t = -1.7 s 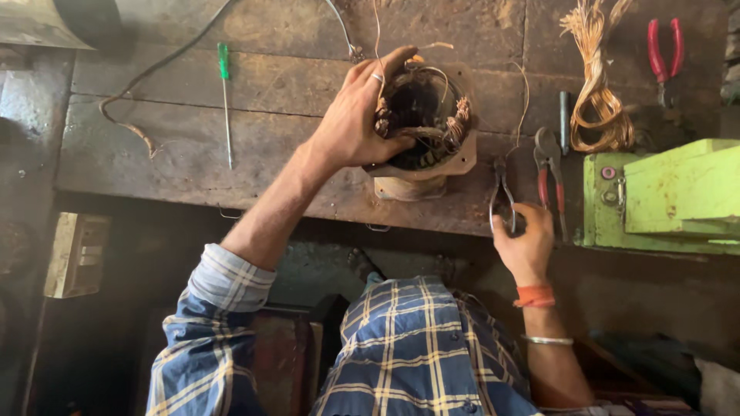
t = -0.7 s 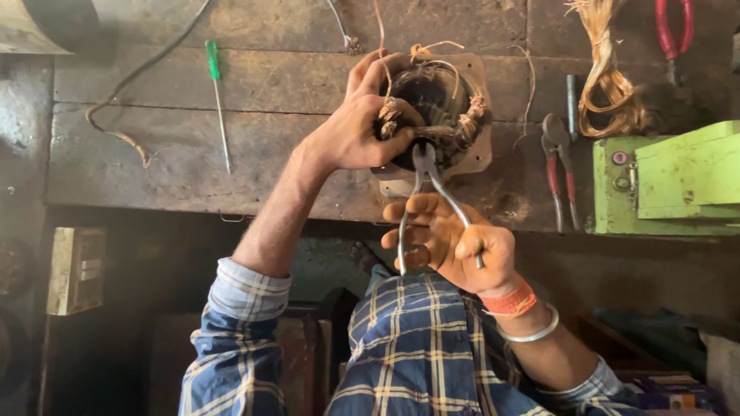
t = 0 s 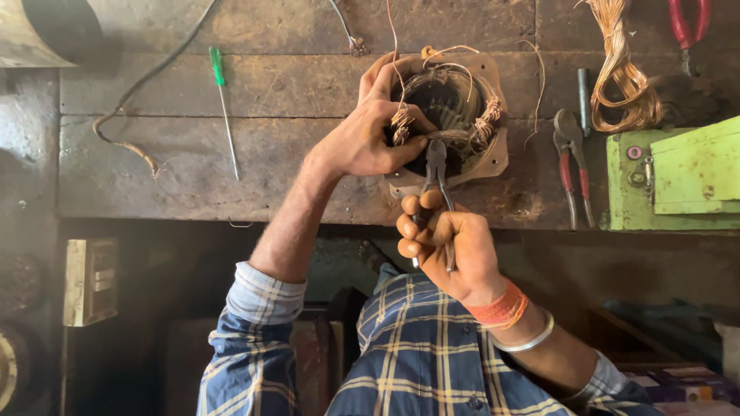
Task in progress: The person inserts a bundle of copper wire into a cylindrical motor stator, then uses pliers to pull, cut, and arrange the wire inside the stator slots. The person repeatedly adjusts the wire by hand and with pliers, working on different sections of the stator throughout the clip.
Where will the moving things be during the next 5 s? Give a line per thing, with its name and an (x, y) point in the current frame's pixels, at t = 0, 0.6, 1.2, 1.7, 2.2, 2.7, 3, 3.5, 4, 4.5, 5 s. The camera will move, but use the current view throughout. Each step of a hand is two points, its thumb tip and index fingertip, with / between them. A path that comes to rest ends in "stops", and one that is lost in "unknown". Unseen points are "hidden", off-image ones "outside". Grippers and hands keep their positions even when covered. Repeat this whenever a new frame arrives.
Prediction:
cylindrical motor stator: (445, 124) (446, 125) (444, 124) (445, 124) (440, 128) (439, 136) (443, 147) (454, 141) (428, 128) (435, 143) (432, 148)
bare steel cutting pliers: (436, 188) (452, 209) (442, 193) (448, 187) (455, 215) (542, 225) (521, 208) (549, 206) (550, 215) (551, 225) (551, 225)
large cable cutter with worn red grips: (571, 162) (571, 162) (571, 162) (571, 162) (571, 162) (571, 162) (571, 162) (571, 162) (571, 162) (561, 177) (606, 164)
left hand: (418, 151)/(431, 133) (419, 152)/(431, 133) (418, 152)/(429, 134) (417, 151)/(429, 134) (415, 158)/(427, 133) (423, 157)/(423, 141) (449, 160)/(446, 150) (413, 118)/(413, 79) (410, 148)/(418, 124) (414, 170)/(427, 145) (420, 138)/(423, 125)
right hand: (439, 237)/(430, 204) (454, 268)/(431, 235) (475, 253)/(414, 191) (462, 238)/(442, 198) (452, 271)/(435, 248) (535, 247)/(540, 229) (515, 228)/(522, 211) (520, 198)/(537, 188) (470, 144)/(510, 101) (557, 226)/(570, 221) (643, 157)/(625, 182)

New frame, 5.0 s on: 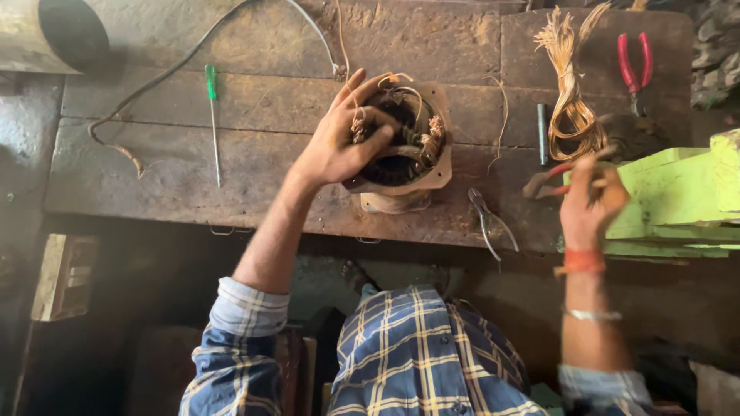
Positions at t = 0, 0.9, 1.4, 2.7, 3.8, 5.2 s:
cylindrical motor stator: (399, 147) (389, 142) (396, 130) (396, 130) (396, 130) (405, 143)
large cable cutter with worn red grips: (564, 173) (390, 120) (392, 98) (419, 149) (421, 190) (528, 172)
left hand: (387, 137)/(391, 126) (377, 116)/(373, 92) (402, 128)/(361, 27) (451, 172)/(406, 87) (426, 228)/(419, 175) (370, 130)/(312, 71)
right hand: (591, 164)/(580, 189) (458, 214)/(454, 218) (424, 234)/(424, 221) (369, 270)/(443, 82) (449, 210)/(428, 201) (524, 181)/(528, 188)

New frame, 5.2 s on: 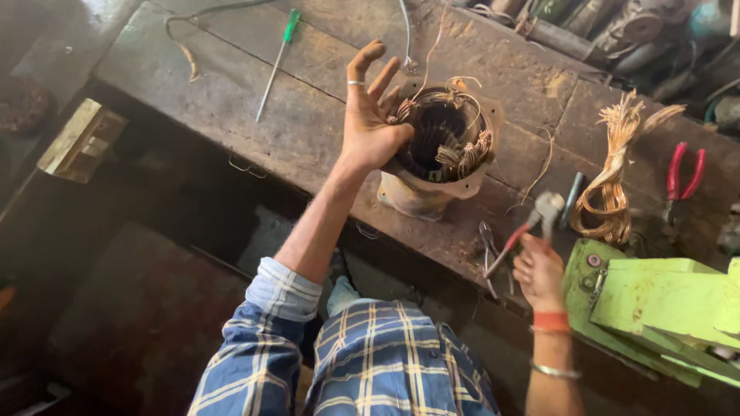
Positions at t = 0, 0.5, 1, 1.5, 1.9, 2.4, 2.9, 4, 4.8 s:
cylindrical motor stator: (437, 148) (427, 140) (419, 133) (428, 138) (429, 142) (436, 146) (443, 137) hidden (423, 73)
large cable cutter with worn red grips: (532, 229) hidden hidden hidden hidden hidden (523, 204) stops
left hand: (410, 124)/(381, 45) (405, 129)/(404, 57) (408, 125)/(413, 54) (405, 125)/(397, 56) (418, 122)/(443, 74) (428, 125)/(438, 79) (454, 218)/(448, 180) unknown
right hand: (526, 235)/(526, 243) (422, 165)/(510, 93) (427, 134)/(472, 67) (472, 136)/(526, 67) (448, 132)/(478, 91) (456, 138)/(465, 103) (492, 197)/(495, 191) (496, 247)/(515, 241) (471, 203)/(498, 191)

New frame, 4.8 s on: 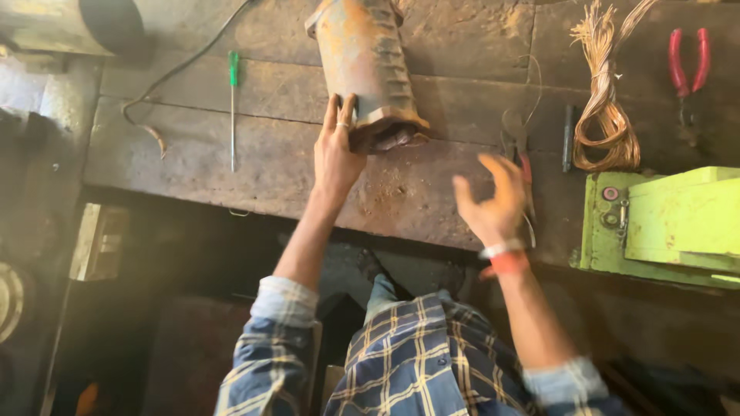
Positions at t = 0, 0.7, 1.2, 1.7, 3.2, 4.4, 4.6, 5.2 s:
cylindrical motor stator: (365, 69) (380, 108) (376, 110) (372, 114) (384, 118) (378, 117) (361, 121) (339, 128)
bare steel cutting pliers: (513, 210) (513, 210) (504, 210) (495, 212) (371, 214) (386, 174) (362, 177) (349, 206)
left hand: (371, 139)/(355, 91) (376, 184)/(339, 160) (363, 173)/(367, 163) (368, 175)/(373, 168) (382, 178)/(385, 171) (374, 193)/(376, 170) (359, 191)/(360, 167) (328, 189)/(335, 178)
right hand: (461, 181)/(483, 161) (417, 165)/(425, 139) (496, 225)/(508, 211) (494, 233)/(514, 215) (395, 242)/(374, 223) (422, 178)/(420, 164) (403, 180)/(400, 164) (383, 221)/(361, 218)

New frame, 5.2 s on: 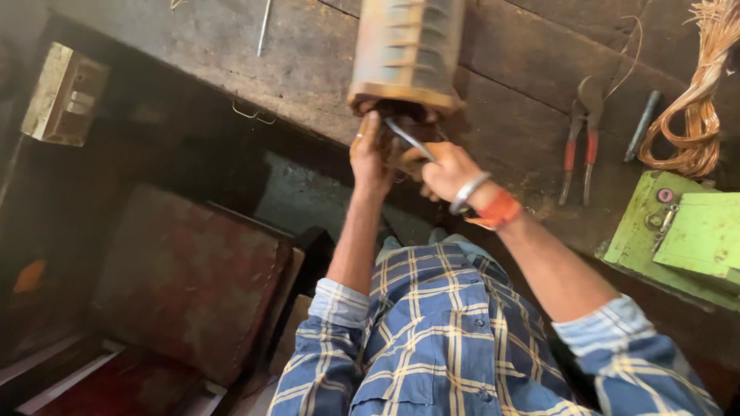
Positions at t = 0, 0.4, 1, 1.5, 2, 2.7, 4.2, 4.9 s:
cylindrical motor stator: (409, 49) (383, 46) (392, 50) stops
bare steel cutting pliers: (409, 141) (379, 138) (397, 164) (378, 188) (359, 133) stops
left hand: (374, 118)/(383, 109) (349, 109)/(355, 104) (354, 112)/(353, 113) (354, 129)/(354, 130) (282, 206)/(284, 204) (274, 225)/(278, 222) (276, 248)/(277, 244) (281, 248)/(282, 244)
right hand: (431, 170)/(405, 161) (397, 172)/(370, 163) (395, 194)/(405, 171) (377, 225)/(363, 202) (348, 169)/(346, 139) (356, 165)/(349, 158) (354, 167)/(350, 140) (320, 140)/(353, 142)

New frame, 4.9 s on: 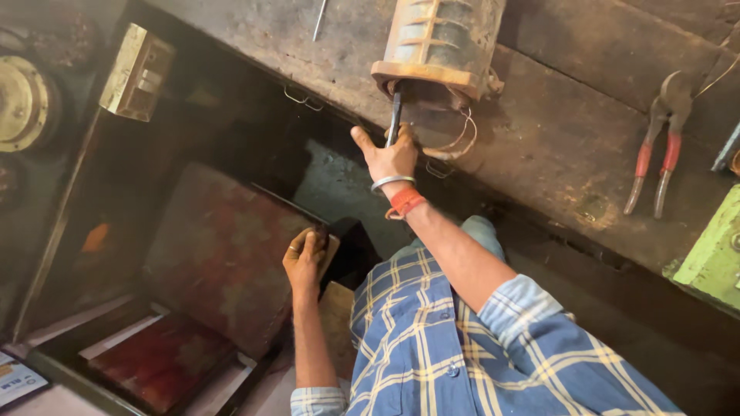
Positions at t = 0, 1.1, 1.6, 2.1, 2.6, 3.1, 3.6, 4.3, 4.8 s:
cylindrical motor stator: (443, 44) (443, 44) (443, 44) (443, 44) (443, 44) (443, 44) (432, 19) (427, 19) (442, 12)
bare steel cutting pliers: (394, 121) (393, 97) (408, 127) (525, 181) (644, 169) (653, 180) stops
left hand: (310, 233)/(312, 230) (304, 271)/(302, 268) (314, 280)/(311, 278) (393, 98)/(366, 88) (361, 103)/(367, 89) (345, 192)/(340, 169) (400, 92)/(380, 94) (396, 101)/(386, 81) (464, 31)/(471, 17)
right hand: (357, 130)/(390, 134) (419, 101)/(395, 110) (380, 139)/(387, 151) (523, 210)/(527, 183) (628, 194)/(651, 182) (553, 182)/(562, 175) (439, 90)/(474, 34) (433, 108)/(482, 64) (414, 100)/(420, 88)

